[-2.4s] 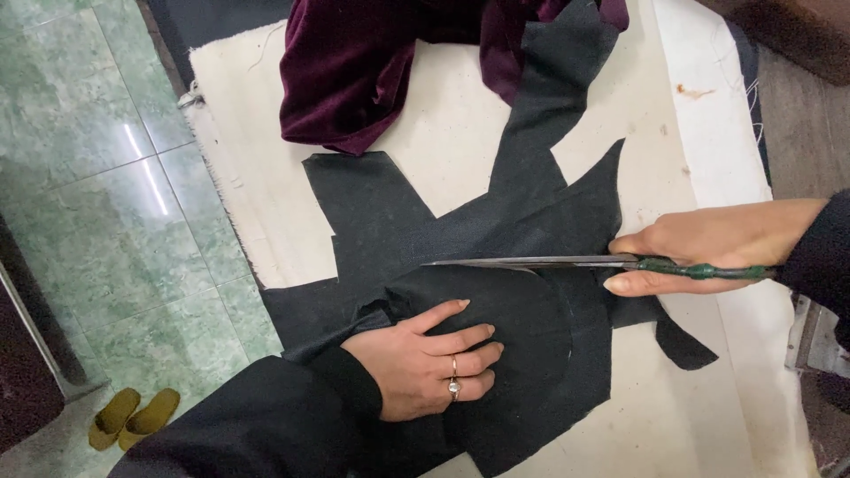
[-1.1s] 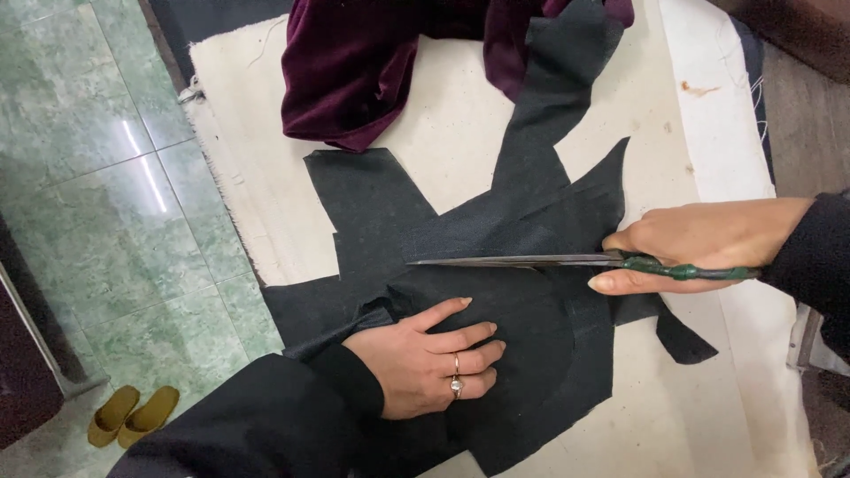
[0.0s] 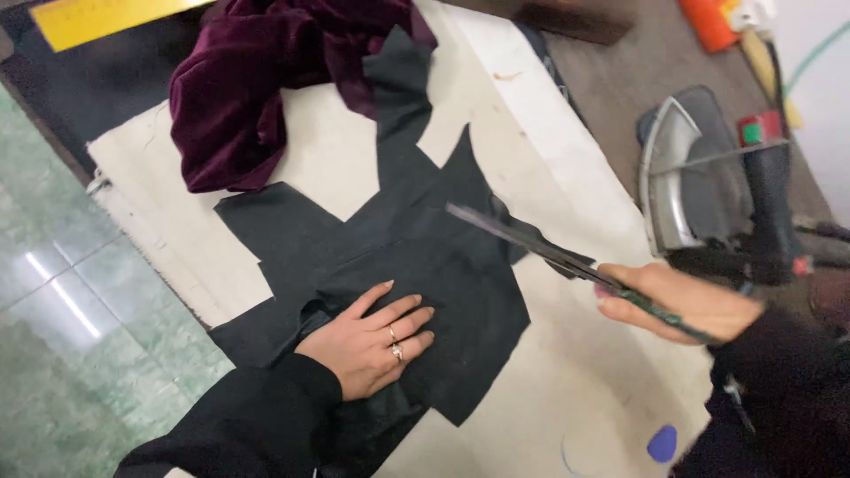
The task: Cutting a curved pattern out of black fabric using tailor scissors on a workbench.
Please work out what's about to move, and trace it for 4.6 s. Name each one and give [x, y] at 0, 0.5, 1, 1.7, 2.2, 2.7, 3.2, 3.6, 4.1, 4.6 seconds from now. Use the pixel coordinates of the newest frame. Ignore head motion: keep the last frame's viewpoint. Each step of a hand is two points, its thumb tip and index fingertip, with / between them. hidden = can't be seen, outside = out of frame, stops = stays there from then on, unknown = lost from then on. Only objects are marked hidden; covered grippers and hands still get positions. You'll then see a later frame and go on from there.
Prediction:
green-handled tailor scissors: [584, 272] [569, 373] [543, 468] outside outside outside outside outside outside outside
left hand: [411, 363]/[431, 338] [416, 363]/[435, 340] [415, 372]/[434, 345] [405, 369]/[440, 378] [414, 375]/[458, 393] [414, 378]/[459, 392] stops
right hand: [598, 316]/[618, 313] [551, 388]/[553, 405] [521, 474]/outside outside outside outside outside outside outside outside

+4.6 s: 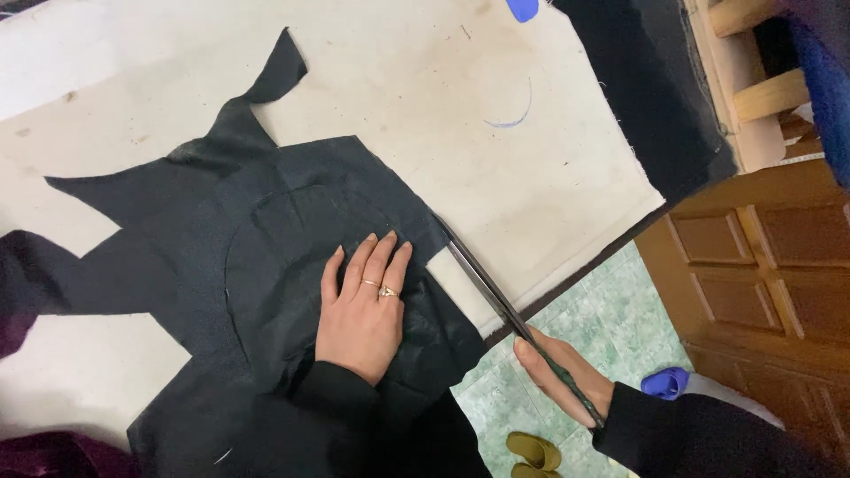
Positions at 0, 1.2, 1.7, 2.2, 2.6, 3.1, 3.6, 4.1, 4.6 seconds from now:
green-handled tailor scissors: [519, 327] [512, 308] [505, 299] [499, 284] [502, 266] [499, 256] [488, 245] [486, 230] [478, 209]
right hand: [514, 349]/[503, 366] [530, 306]/[491, 304] [496, 307]/[500, 338] [492, 298]/[478, 316] [497, 280]/[468, 273] [494, 269]/[509, 290] [485, 257]/[508, 280] [478, 242]/[479, 263] [473, 222]/[497, 239]

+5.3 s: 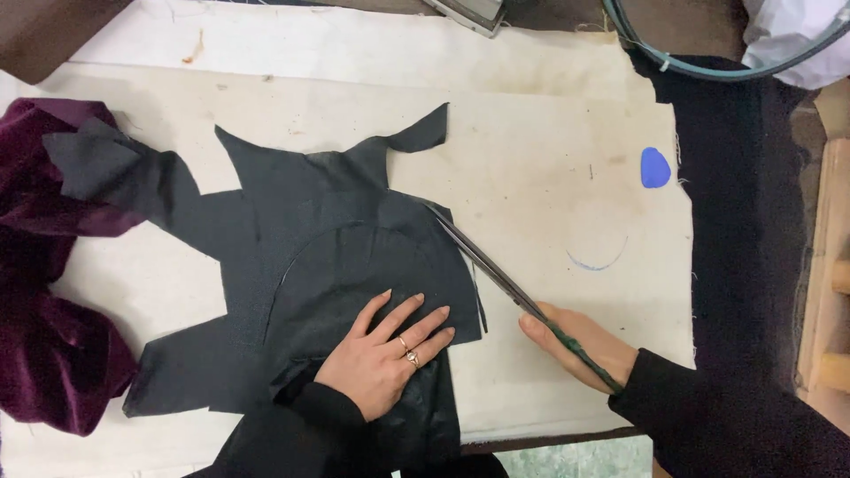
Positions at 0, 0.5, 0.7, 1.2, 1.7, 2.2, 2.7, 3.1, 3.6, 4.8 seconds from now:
green-handled tailor scissors: [529, 304] [531, 275] [530, 265] [527, 244] [524, 231] [512, 213] [496, 199] [496, 194] [477, 187] [437, 157]
left hand: [416, 356]/[453, 330] [419, 358]/[453, 326] [418, 359]/[451, 327] [420, 357]/[447, 321] [406, 322]/[423, 274] [388, 259]/[364, 214] [383, 258]/[359, 213] [380, 258]/[355, 213] stops
right hand: [524, 319]/[521, 336] [533, 292]/[556, 310] [533, 282]/[562, 296] [531, 258]/[559, 273] [536, 245]/[563, 258] [523, 230]/[553, 235] [511, 216]/[539, 216] [506, 209]/[539, 205] [489, 203]/[519, 198] [453, 169]/[470, 157]

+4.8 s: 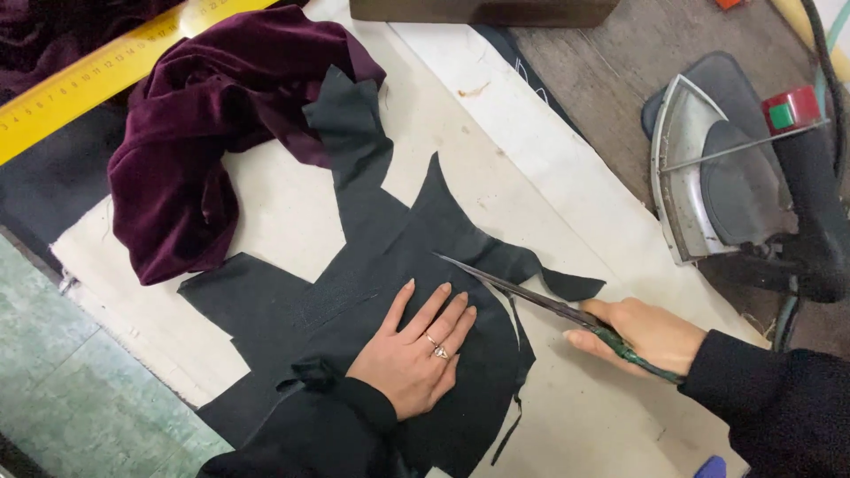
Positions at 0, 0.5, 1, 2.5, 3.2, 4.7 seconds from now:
green-handled tailor scissors: [563, 311] [558, 290] [551, 270] [518, 234] [487, 220] [469, 226]
left hand: [462, 359]/[477, 309] [457, 357]/[472, 310] [455, 358]/[469, 310] [450, 358]/[461, 312] stops
right hand: [571, 336]/[587, 334] [566, 317]/[586, 312] [562, 298]/[589, 288] [531, 255]/[561, 243] [492, 243]/[528, 233] [475, 250]/[516, 237]

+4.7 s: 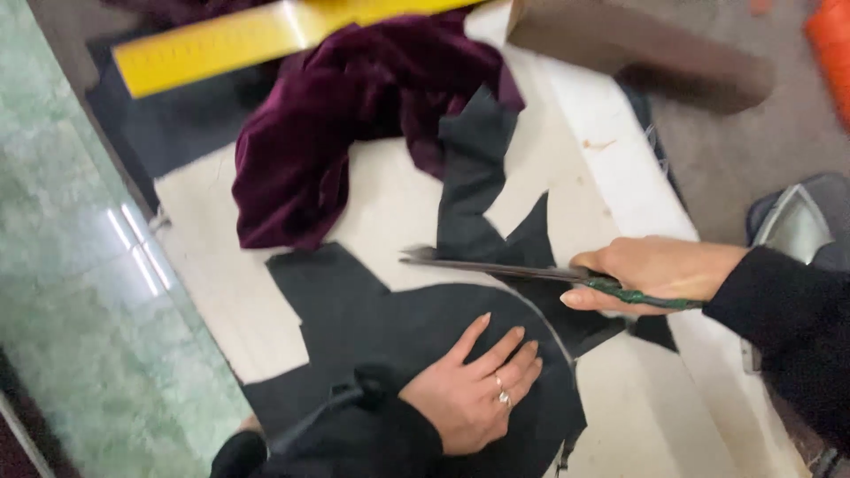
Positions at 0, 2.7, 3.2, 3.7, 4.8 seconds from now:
green-handled tailor scissors: [564, 275] hidden hidden outside outside
jagged black fabric scrap: [485, 236] outside hidden hidden hidden
left hand: [519, 407]/[542, 364] outside unknown

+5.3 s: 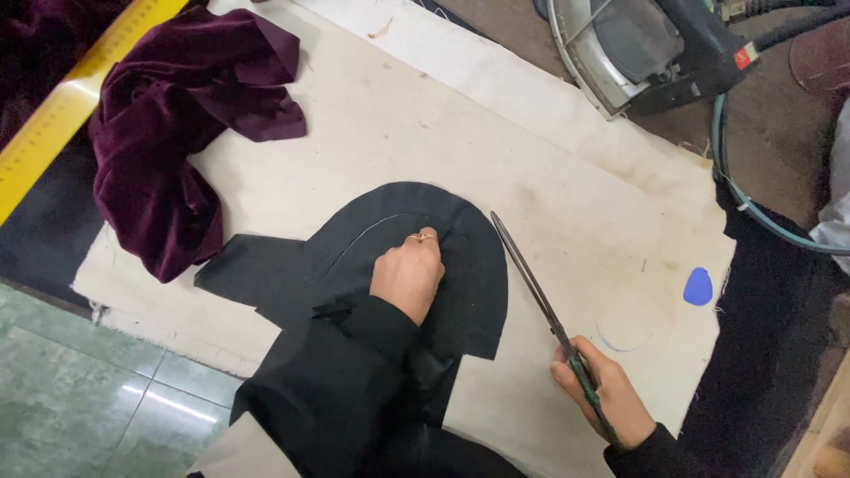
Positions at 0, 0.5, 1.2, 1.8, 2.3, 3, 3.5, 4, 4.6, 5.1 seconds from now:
green-handled tailor scissors: [559, 333] [561, 336] [481, 332] [456, 351] [456, 360] [396, 360] [400, 356] [388, 357] [363, 354] [404, 356]
large black fabric piece: [385, 319] [362, 332] [347, 379] [308, 391] [291, 390] [292, 371] [294, 368] [299, 369] [290, 366] [274, 361]
left hand: [423, 254]/[424, 238] [410, 301]/[408, 300] [347, 393]/[346, 393] [312, 412]/[313, 414] [298, 412]/[296, 414] [309, 414]/[311, 414] [311, 417]/[309, 411] [317, 416]/[317, 411] [312, 414]/[309, 413] [313, 392]/[313, 391]
right hand: [552, 361]/[562, 373] [551, 356]/[559, 370] [485, 355]/[494, 370] [462, 371]/[469, 394] [463, 375]/[469, 360] [412, 371]/[412, 368] [401, 391]/[392, 350] [399, 368]/[395, 367] [367, 386]/[379, 408] [392, 377]/[415, 388]

